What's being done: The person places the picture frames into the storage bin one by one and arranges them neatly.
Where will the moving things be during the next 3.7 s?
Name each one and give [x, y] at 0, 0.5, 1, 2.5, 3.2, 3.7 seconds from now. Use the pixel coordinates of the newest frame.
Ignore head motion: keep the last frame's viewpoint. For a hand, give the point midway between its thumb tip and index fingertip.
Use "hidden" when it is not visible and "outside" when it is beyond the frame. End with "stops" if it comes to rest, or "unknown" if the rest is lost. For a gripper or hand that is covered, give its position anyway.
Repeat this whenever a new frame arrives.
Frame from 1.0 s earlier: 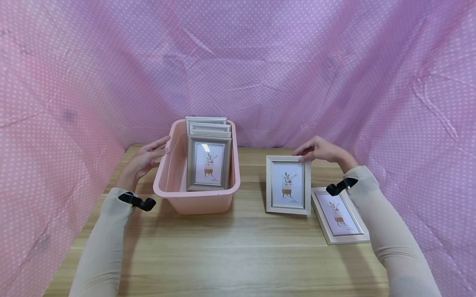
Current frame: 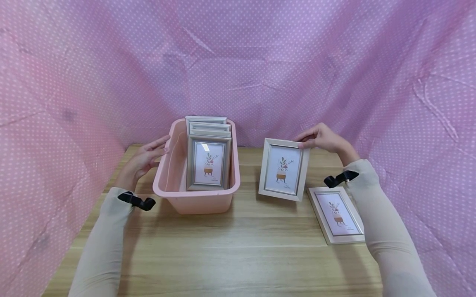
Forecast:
cream picture frame with plant print: [283, 169] [279, 161] [274, 152] [267, 122] [242, 118] hidden
right hand: [296, 143] [292, 134] [289, 124] [294, 99] [269, 96] unknown

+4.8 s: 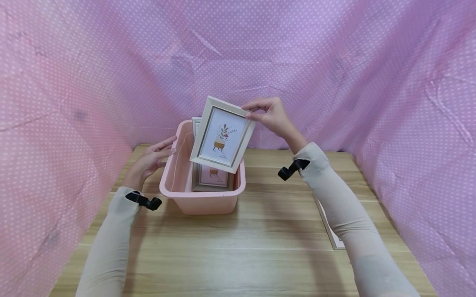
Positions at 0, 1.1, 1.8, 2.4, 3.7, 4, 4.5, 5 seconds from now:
cream picture frame with plant print: [223, 134] [217, 155] [216, 163] [216, 168] [215, 172] stops
right hand: [242, 112] [230, 130] [226, 139] [224, 145] [223, 152] stops

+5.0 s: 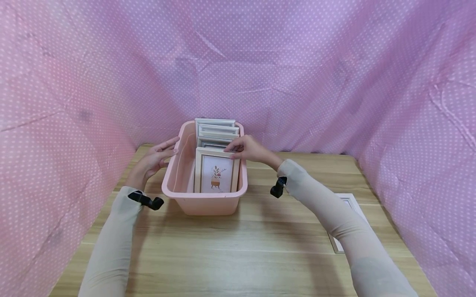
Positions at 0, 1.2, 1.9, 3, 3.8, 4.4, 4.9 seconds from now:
right hand: [225, 155] [223, 153] [222, 152] [221, 152] [222, 152] [239, 150] [276, 154]

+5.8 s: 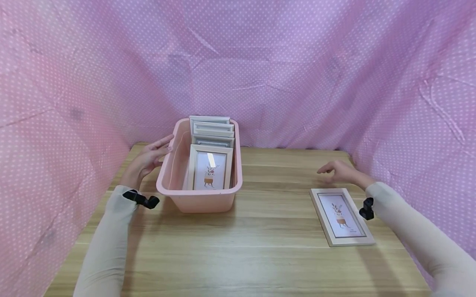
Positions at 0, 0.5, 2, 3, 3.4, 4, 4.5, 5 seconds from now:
cream picture frame with plant print: [341, 216] [341, 216] [341, 216] [333, 207] [327, 202] [324, 198] stops
right hand: [321, 179] [334, 188] [337, 195] [334, 186] [332, 182] [332, 177] [334, 176] [334, 173]

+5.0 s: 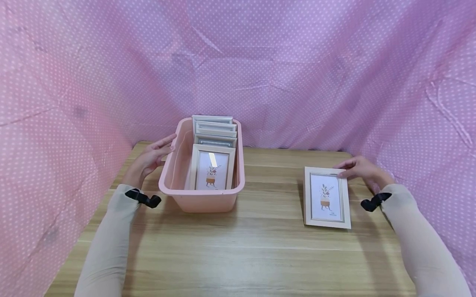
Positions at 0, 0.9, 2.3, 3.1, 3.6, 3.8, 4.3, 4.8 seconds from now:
cream picture frame with plant print: [326, 197] [320, 186] [309, 177] [302, 168] [295, 161] [292, 158] [286, 150] [281, 141]
right hand: [337, 174] [334, 164] [325, 154] [321, 146] [315, 139] [313, 135] [307, 125] [303, 115]

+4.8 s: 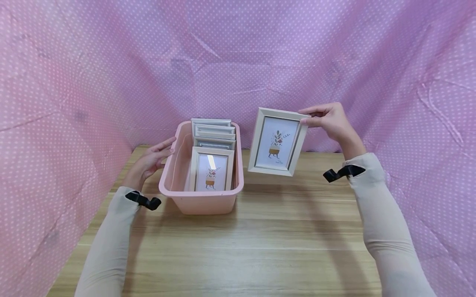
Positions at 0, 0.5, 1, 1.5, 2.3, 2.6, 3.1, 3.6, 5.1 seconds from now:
cream picture frame with plant print: [278, 142] [272, 133] [257, 129] [244, 130] [230, 128] [225, 131] [220, 135] [216, 149] [214, 170]
right hand: [300, 117] [297, 107] [283, 102] [269, 103] [254, 103] [248, 105] [242, 109] [235, 123] [228, 152]

